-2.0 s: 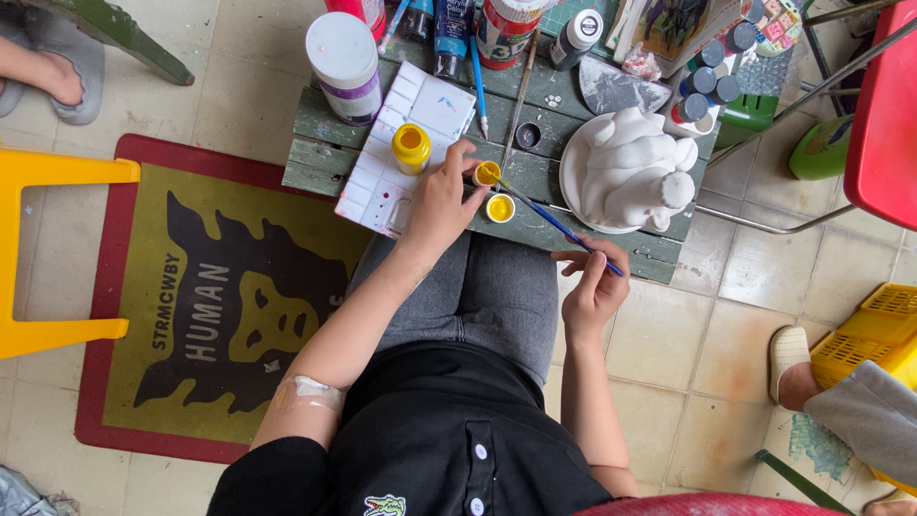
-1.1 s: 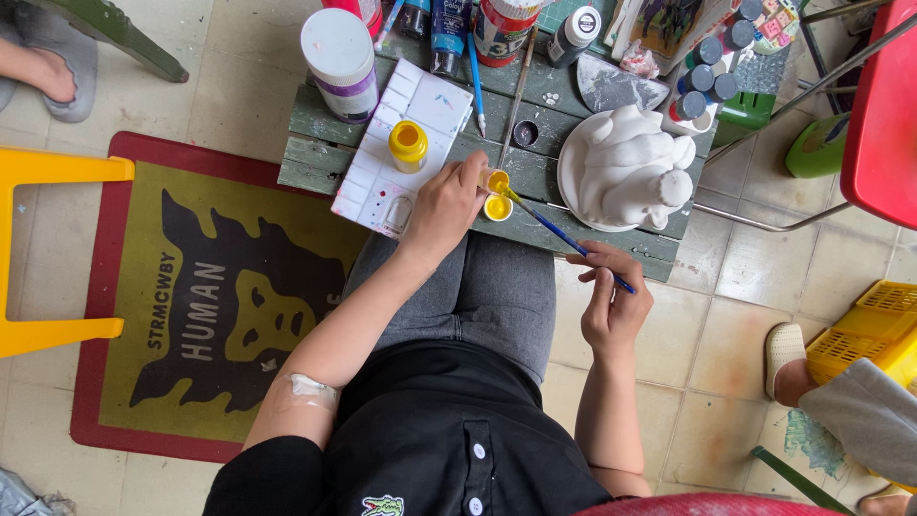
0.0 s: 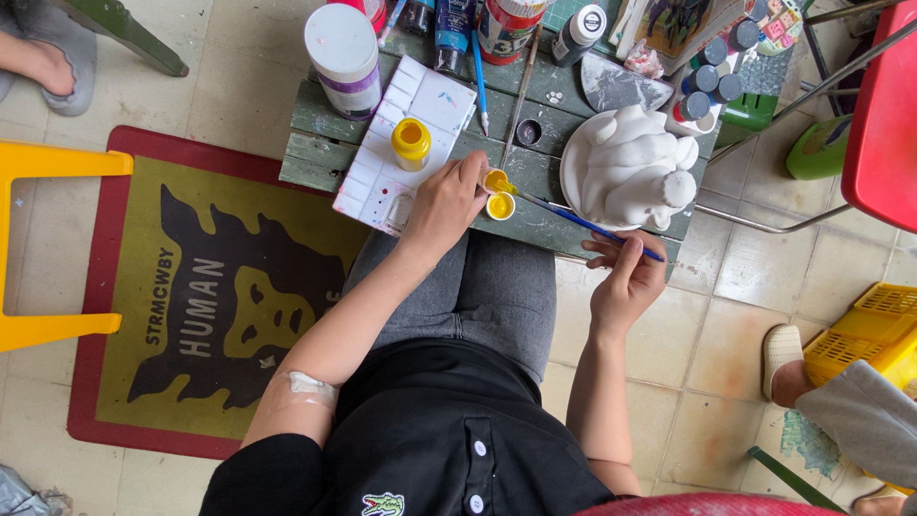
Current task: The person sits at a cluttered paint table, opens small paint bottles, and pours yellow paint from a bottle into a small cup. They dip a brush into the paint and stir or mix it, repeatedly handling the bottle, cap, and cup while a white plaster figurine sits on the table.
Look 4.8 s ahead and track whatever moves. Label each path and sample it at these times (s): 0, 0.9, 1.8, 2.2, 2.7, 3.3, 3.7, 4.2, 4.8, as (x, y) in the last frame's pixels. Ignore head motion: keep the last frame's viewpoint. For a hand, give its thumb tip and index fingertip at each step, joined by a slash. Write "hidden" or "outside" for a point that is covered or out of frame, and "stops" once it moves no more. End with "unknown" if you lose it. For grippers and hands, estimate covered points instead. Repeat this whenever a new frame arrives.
blue-handled paintbrush: (579, 221) (572, 225) (574, 227) (556, 243) (529, 249) (524, 238) (523, 240) (527, 217) (527, 211)
yellow paint bottle: (411, 142) (411, 142) (419, 150) (435, 167) (436, 159) (439, 118) (438, 117) (439, 116) (439, 143)
left hand: (488, 192)/(480, 168) (485, 188)/(475, 155) (434, 165)/(416, 118) (436, 194)/(435, 133) (442, 183)/(439, 143) (436, 131)/(447, 110) (437, 131)/(443, 109) (439, 131)/(444, 109) (444, 164)/(433, 120)
right hand: (637, 241)/(627, 235) (626, 251)/(617, 245) (627, 262)/(630, 253) (605, 276)/(603, 268) (554, 271)/(562, 273) (550, 275)/(553, 274) (539, 271)/(544, 267) (570, 247)/(562, 237) (581, 242)/(566, 231)

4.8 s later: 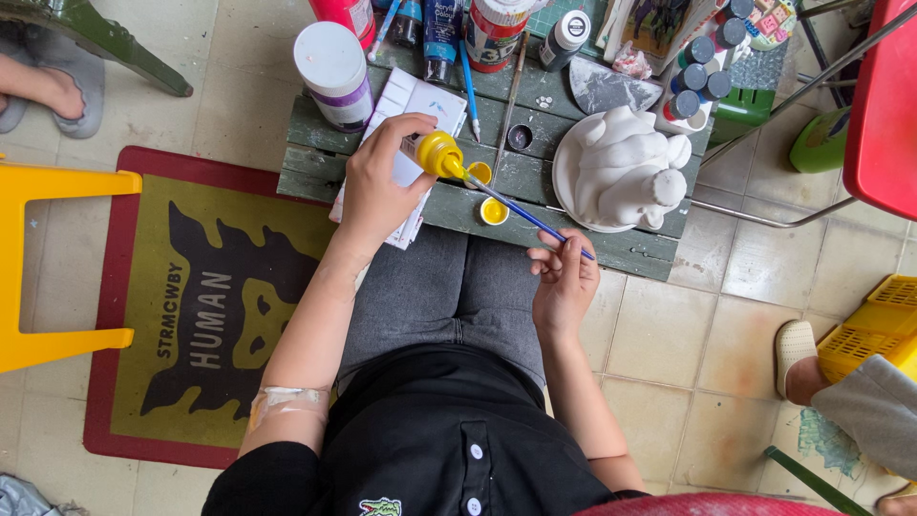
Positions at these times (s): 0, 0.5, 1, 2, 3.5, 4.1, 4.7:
blue-handled paintbrush: (524, 214) (553, 216) (552, 218) (545, 229) (591, 212) (575, 229) (579, 231)
small clear cup of yellow paint: (479, 175) (479, 175) (479, 175) (479, 176) (497, 169) (491, 187) (480, 191)
yellow paint bottle: (431, 151) (402, 148) stops
left hand: (439, 171)/(424, 128) (425, 168)/(391, 130) (435, 187)/(397, 160) (480, 191)/(463, 154) (505, 182)/(488, 151) (492, 199)/(481, 171) (478, 197)/(472, 174)
right hand: (579, 242)/(564, 232) (604, 245)/(592, 234) (594, 243)/(586, 232) (578, 255)/(576, 245) (637, 230)/(629, 226) (615, 245)/(609, 243) (639, 244)/(626, 241)

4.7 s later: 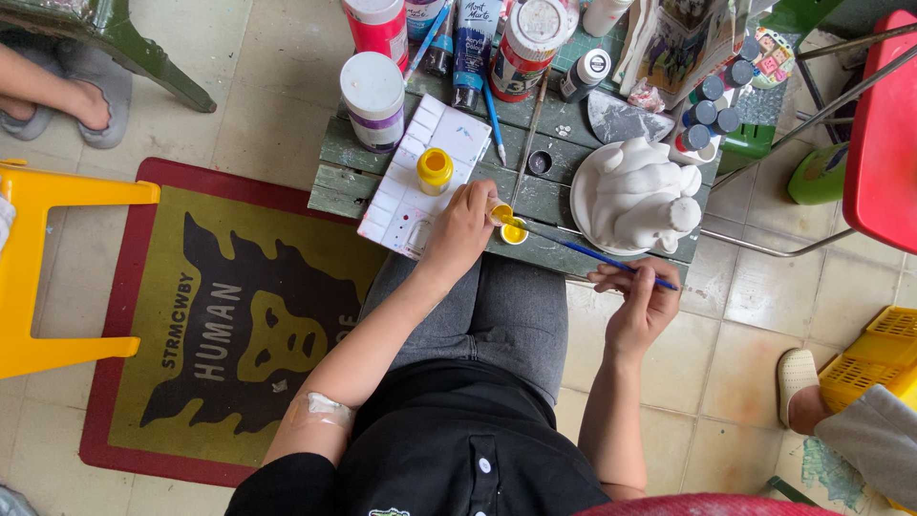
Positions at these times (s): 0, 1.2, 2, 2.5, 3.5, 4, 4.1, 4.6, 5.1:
blue-handled paintbrush: (592, 254) (607, 231) (527, 266) (546, 238) (575, 240) (569, 252) (565, 256) (572, 262) (590, 259)
small clear cup of yellow paint: (499, 212) (507, 197) (507, 197) (507, 197) (507, 197) (505, 200) (502, 201) (498, 197) (495, 193)
yellow paint bottle: (434, 171) (434, 171) (461, 181) (463, 182) (425, 171) stops
left hand: (493, 217)/(489, 196) (448, 201)/(405, 163) (446, 190)/(455, 165) (447, 192)/(455, 166) (474, 217)/(452, 192) (496, 215)/(497, 165) (491, 214)/(493, 170) (486, 207)/(483, 176) (484, 204)/(482, 168)
right hand: (650, 268)/(637, 264) (659, 267)/(655, 259) (548, 291)/(552, 291) (596, 260)/(584, 252) (620, 266)/(616, 259) (602, 274)/(599, 266) (598, 281)/(594, 273) (608, 292)/(601, 286) (631, 295)/(627, 287)

